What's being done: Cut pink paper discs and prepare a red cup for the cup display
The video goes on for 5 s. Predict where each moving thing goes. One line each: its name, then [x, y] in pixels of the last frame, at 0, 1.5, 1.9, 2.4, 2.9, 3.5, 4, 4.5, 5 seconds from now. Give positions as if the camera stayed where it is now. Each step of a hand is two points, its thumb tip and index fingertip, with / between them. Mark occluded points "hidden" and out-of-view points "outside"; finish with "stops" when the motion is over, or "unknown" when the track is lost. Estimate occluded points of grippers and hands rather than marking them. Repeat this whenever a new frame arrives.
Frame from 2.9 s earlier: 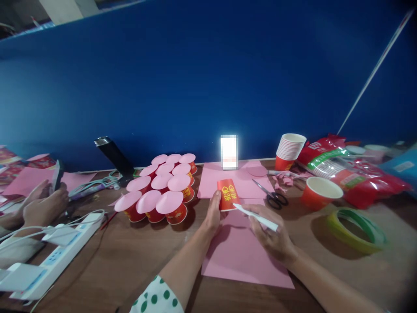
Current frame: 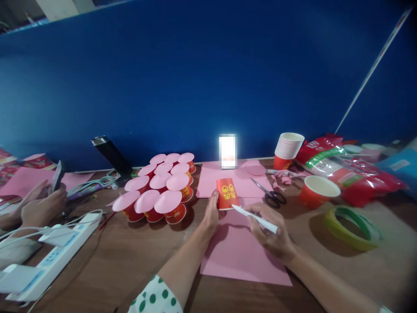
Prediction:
white marker pen: [255, 218] [259, 216] [261, 214] [257, 214] [258, 213] [263, 213] [259, 214] [255, 215] [256, 217]

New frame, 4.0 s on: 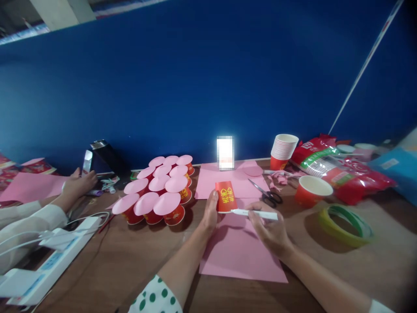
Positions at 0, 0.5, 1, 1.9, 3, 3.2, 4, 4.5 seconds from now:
white marker pen: [255, 214] [251, 215] [252, 216] [252, 216] [256, 212] [256, 212] [262, 198] [257, 202]
right hand: [249, 209]/[247, 214] [247, 212]/[245, 215] [248, 213]/[244, 216] [247, 213]/[244, 216] [252, 209]/[249, 213] [252, 208]/[249, 213] [255, 197]/[251, 190] [252, 200]/[246, 193]

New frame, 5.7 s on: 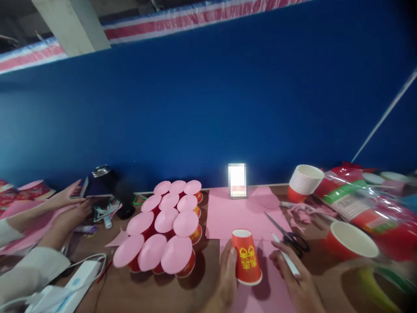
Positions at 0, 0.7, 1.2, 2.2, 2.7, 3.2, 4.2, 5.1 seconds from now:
red paper cup with gold print: [246, 256] [244, 257] [244, 260] [238, 255] [241, 259] [237, 249] [236, 247] [237, 244]
white marker pen: [285, 256] [288, 257] [293, 258] hidden hidden hidden [275, 270] [272, 270]
left hand: [231, 248]/[235, 240] [233, 250]/[235, 242] [232, 252]/[235, 243] [225, 247]/[233, 242] [227, 247]/[236, 245] [223, 241]/[234, 240] [226, 237]/[239, 240] [228, 238]/[237, 235]

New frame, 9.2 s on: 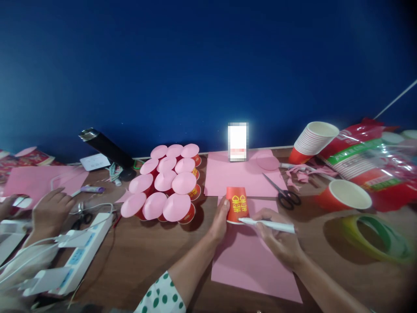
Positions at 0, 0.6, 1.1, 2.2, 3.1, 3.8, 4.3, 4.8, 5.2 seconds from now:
right hand: [258, 221]/[254, 224] [260, 217]/[256, 220] [260, 217]/[256, 219] [262, 215]/[259, 216] [262, 215]/[259, 217] [261, 217]/[258, 219] [260, 218]/[257, 221] stops

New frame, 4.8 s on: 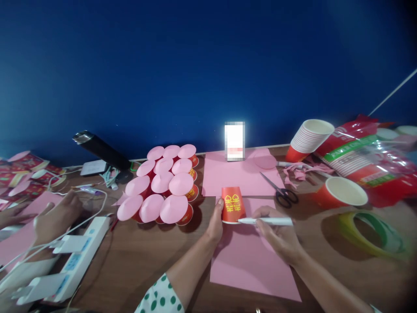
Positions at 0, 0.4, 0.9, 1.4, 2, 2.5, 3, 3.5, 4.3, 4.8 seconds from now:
white marker pen: [265, 221] [264, 222] [263, 222] [263, 225] [271, 216] [274, 211] [273, 212] [279, 217] [270, 226] [271, 221]
right hand: [255, 219]/[252, 222] [254, 219]/[252, 221] [255, 220]/[251, 222] [254, 222]/[251, 224] [262, 212]/[260, 215] [263, 208]/[262, 201] [264, 210]/[260, 204] [270, 214]/[264, 207] [260, 225]/[255, 217] [260, 219]/[255, 215]

